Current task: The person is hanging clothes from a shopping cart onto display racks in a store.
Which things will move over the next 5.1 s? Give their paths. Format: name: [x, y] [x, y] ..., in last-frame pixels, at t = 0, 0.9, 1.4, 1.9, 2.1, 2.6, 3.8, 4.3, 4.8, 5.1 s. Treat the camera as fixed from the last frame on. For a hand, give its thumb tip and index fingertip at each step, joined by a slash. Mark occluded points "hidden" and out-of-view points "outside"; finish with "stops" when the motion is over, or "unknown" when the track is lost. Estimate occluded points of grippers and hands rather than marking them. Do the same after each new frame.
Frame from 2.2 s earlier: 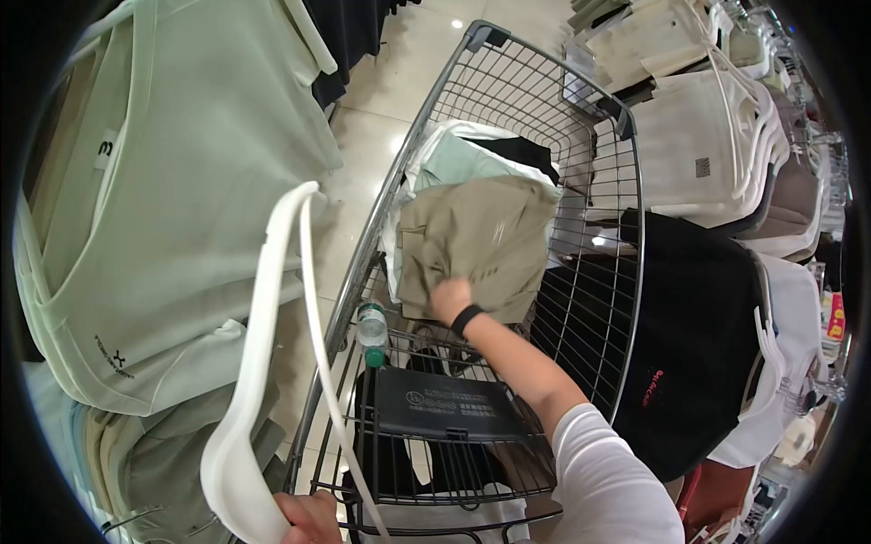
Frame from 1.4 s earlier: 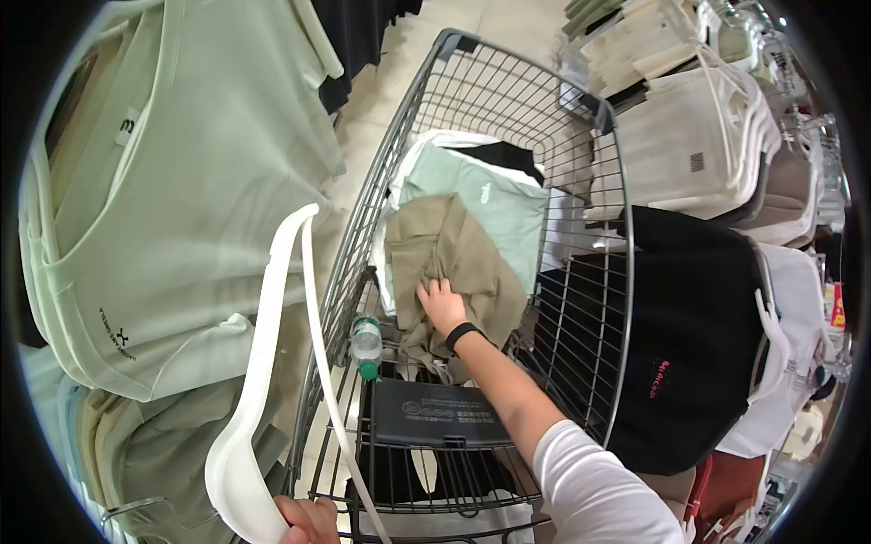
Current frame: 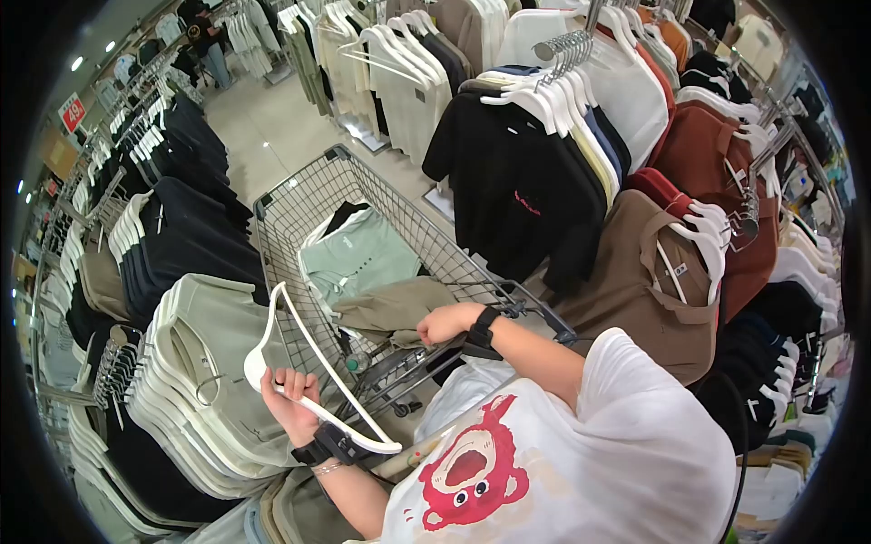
white plastic hanger: [276, 378] [284, 384] [283, 393] [274, 377] [266, 371] [254, 338] [236, 193] [347, 146] [540, 148] [537, 146]
metal shopping cart: [385, 286] [375, 297] [389, 278] [394, 261] [385, 262] [359, 257] [297, 116] [290, 113] [294, 119] [298, 125]
khaki T-shirt: [395, 310] [396, 311] [404, 301] [400, 297] [397, 296] [379, 284] [299, 154] stops
left hand: [265, 367]/[278, 385] [272, 370]/[283, 384] [270, 374]/[283, 387] [276, 362]/[295, 370] [260, 360]/[286, 365] [240, 324]/[262, 335] [217, 173]/[233, 193] [262, 152]/[268, 157] [268, 155]/[272, 164] [265, 160]/[270, 168]
right hand: [430, 343]/[427, 344] [444, 343]/[436, 338] [452, 327]/[444, 324] [437, 297]/[435, 298] [434, 304]/[431, 306] [407, 322]/[415, 304] [302, 103]/[303, 81] [351, 110]/[374, 112] [537, 152]/[549, 170] [536, 138]/[553, 148]

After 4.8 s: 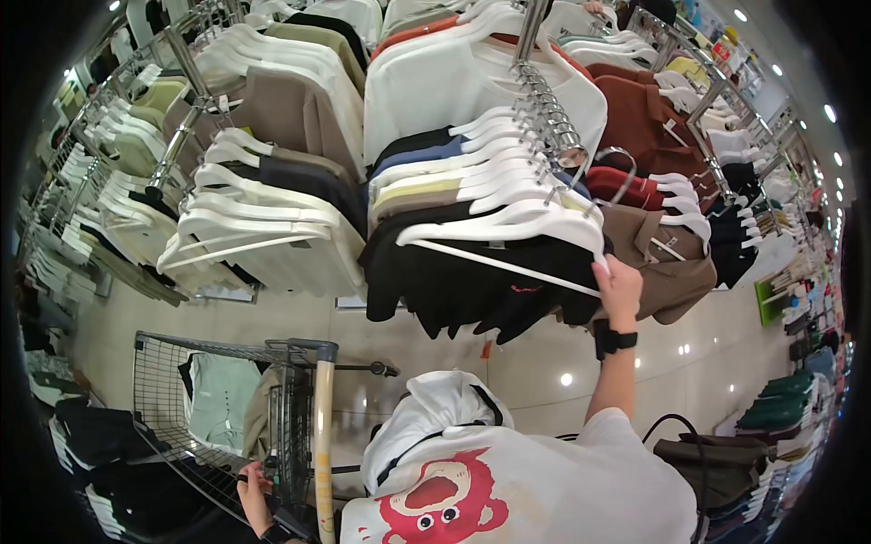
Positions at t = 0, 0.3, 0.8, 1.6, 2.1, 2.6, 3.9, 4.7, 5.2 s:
white plastic hanger: [524, 228] [502, 219] [499, 219] [365, 244] stops
metal shopping cart: [242, 422] [244, 415] [244, 447] [230, 462] [239, 473] [256, 462] [257, 496] [263, 498] [265, 500]
mint green T-shirt: [222, 401] [222, 401] [222, 401] [222, 401] [222, 401] [222, 401] [252, 422] [252, 432] [257, 428]
left hand: [245, 466]/[257, 466] [242, 467]/[254, 466] [270, 491]/[281, 492] [349, 476]/[323, 456] [344, 487]/[327, 483] [372, 480]/[366, 473] outside stops
right hand: [589, 262]/[605, 270] [555, 237]/[578, 238] [579, 238]/[588, 231] unknown

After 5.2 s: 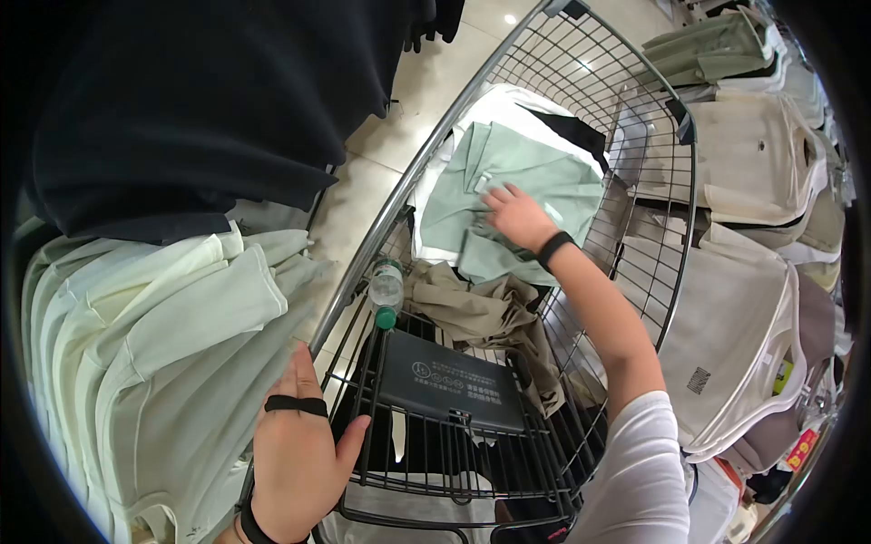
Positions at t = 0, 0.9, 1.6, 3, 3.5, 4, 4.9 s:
metal shopping cart: [497, 279] [573, 242] [652, 137] [657, 140] [631, 135] [602, 125] [592, 117]
mint green T-shirt: [514, 204] [541, 203] [600, 137] [600, 137] [615, 135] [581, 195] [629, 88]
white T-shirt with dark print: [433, 204] [433, 204] [433, 204] [433, 204] [433, 204] [433, 204] [558, 162]
left hand: [355, 425]/[297, 349] [409, 359]/[368, 270] [507, 123]/[461, 89] [679, 134]/[664, 138] [575, 76]/[571, 74] [553, 86]/[548, 82] [551, 92]/[543, 87]
right hand: [496, 224]/[495, 221] [558, 232]/[548, 223] [668, 386]/[668, 337] [638, 307]/[642, 330] [569, 145]/[593, 150] [583, 254]/[587, 256] [595, 204]/[590, 202]

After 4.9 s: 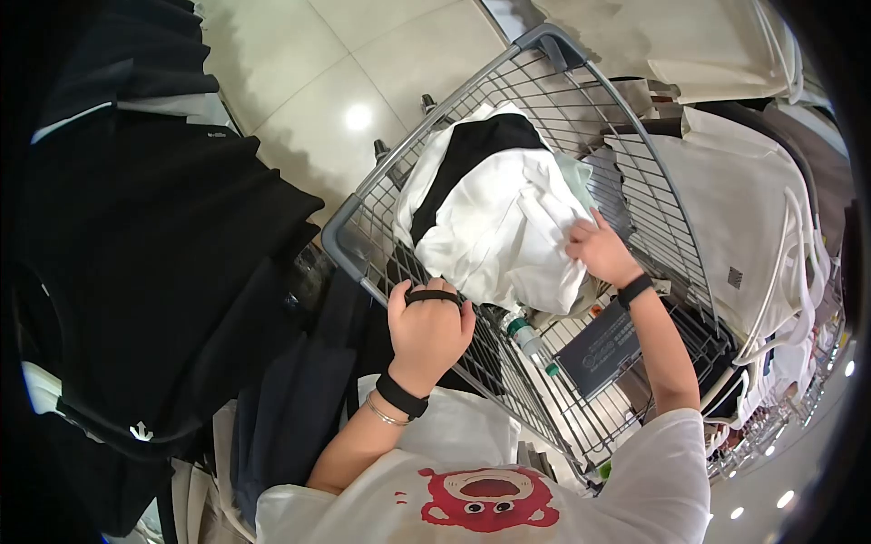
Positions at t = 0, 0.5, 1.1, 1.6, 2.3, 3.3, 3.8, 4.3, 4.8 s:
metal shopping cart: [531, 258] [521, 250] [516, 251] [517, 242] [514, 241] [518, 236] [524, 239] [526, 237] [621, 280]
white T-shirt with dark print: [510, 231] [483, 227] [549, 209] [534, 282] stops
black T-shirt: [465, 156] [465, 156] [465, 156] [463, 160] [492, 203] [504, 222] [496, 229] [496, 229] [520, 244]
white T-shirt with red print: [426, 170] [426, 170] [426, 170] [426, 170] [426, 170] [426, 170] [465, 159] [464, 162] [564, 228]
left hand: [468, 305]/[450, 301] [468, 304]/[451, 300] [467, 302]/[452, 299] [466, 305]/[452, 299] [467, 306]/[452, 298] [467, 307]/[452, 298] [468, 308]/[453, 301] [470, 310]/[455, 301] [493, 341]/[467, 341]
right hand: [583, 259]/[576, 257] [454, 203]/[453, 202] [545, 259]/[527, 250] [464, 182]/[452, 134] [557, 224]/[549, 218] [532, 211]/[528, 199] [504, 198]/[496, 195] [519, 215]/[504, 200] [485, 223]/[470, 213]

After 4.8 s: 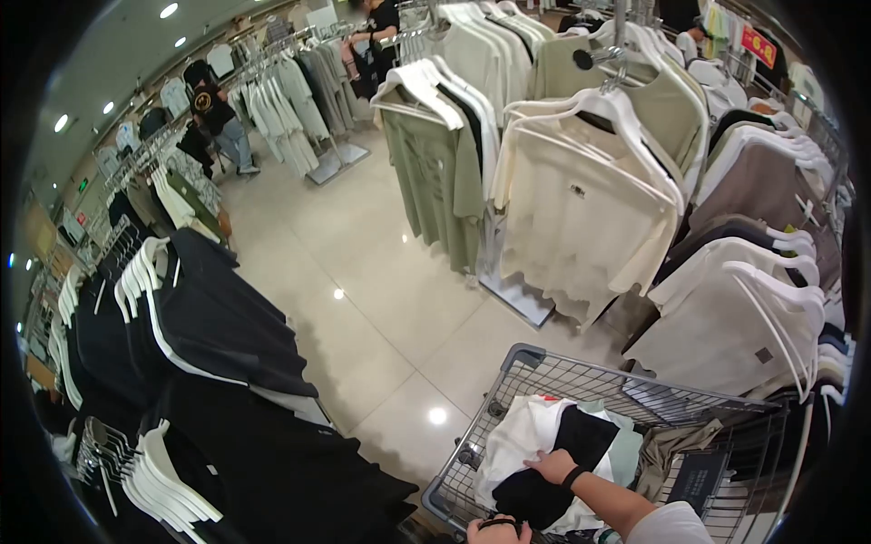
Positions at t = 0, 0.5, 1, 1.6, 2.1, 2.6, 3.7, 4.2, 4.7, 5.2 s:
metal shopping cart: [612, 456] [613, 468] [597, 471] [594, 473] [595, 476] [602, 478] [612, 480] [612, 481] [620, 478] [610, 443]
mint green T-shirt: [623, 442] [623, 442] [623, 442] [623, 442] [623, 442] [624, 450] [612, 456] [604, 462] [637, 480] [637, 480]
white T-shirt with dark print: [582, 510] [582, 510] [582, 510] [582, 510] [582, 510] [581, 464] [561, 474] stops
black T-shirt: [555, 469] [563, 469] [563, 470] [550, 454] [538, 454] [549, 450] stops
left hand: [530, 524]/[515, 528] [530, 524]/[515, 532] [528, 521]/[516, 524] [527, 524]/[517, 526] [526, 526]/[519, 529] [528, 527]/[520, 531] [524, 535]/[514, 538] [524, 535]/[513, 538] [513, 528]/[501, 532] outside/[768, 506]
right hand: [537, 466]/[526, 464] [559, 479]/[545, 475] [578, 462]/[586, 431] [570, 441]/[591, 425] [561, 452]/[566, 450] [580, 470]/[616, 447] [579, 469]/[607, 457] [549, 500]/[548, 492] [652, 488]/[652, 481] unknown

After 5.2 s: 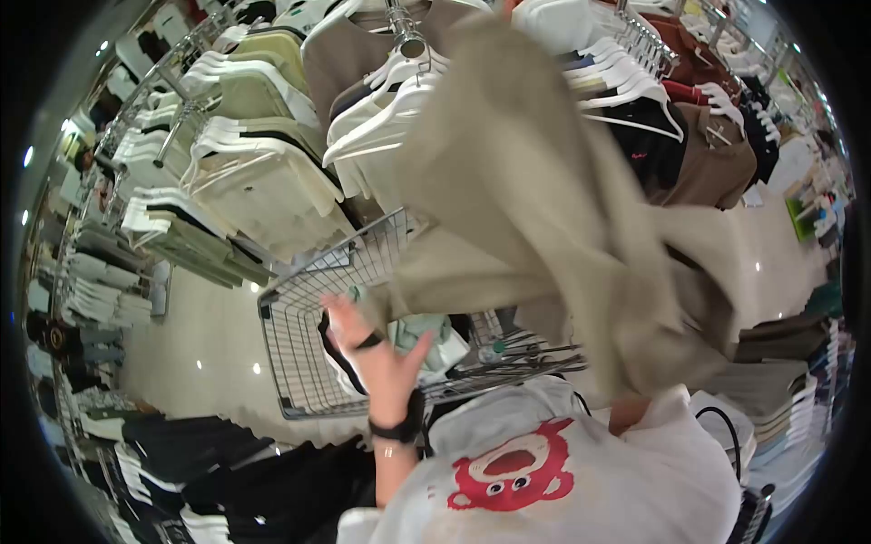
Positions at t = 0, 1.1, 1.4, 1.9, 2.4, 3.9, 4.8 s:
khaki T-shirt: [558, 231] [709, 267] [712, 267] [693, 271] [690, 272] [707, 314] [706, 244]
left hand: [423, 332]/[360, 300] [642, 261]/[618, 243] [691, 297]/[697, 264] [725, 245]/[722, 239] [715, 252]/[699, 251] [694, 293]/[702, 292] [682, 202]/[695, 193]
right hand: [677, 253]/[654, 230] [769, 246]/[770, 232] [749, 229]/[746, 213] [716, 264]/[728, 211] [719, 281]/[726, 276] [729, 371]/[701, 333] [761, 228]/[759, 235]

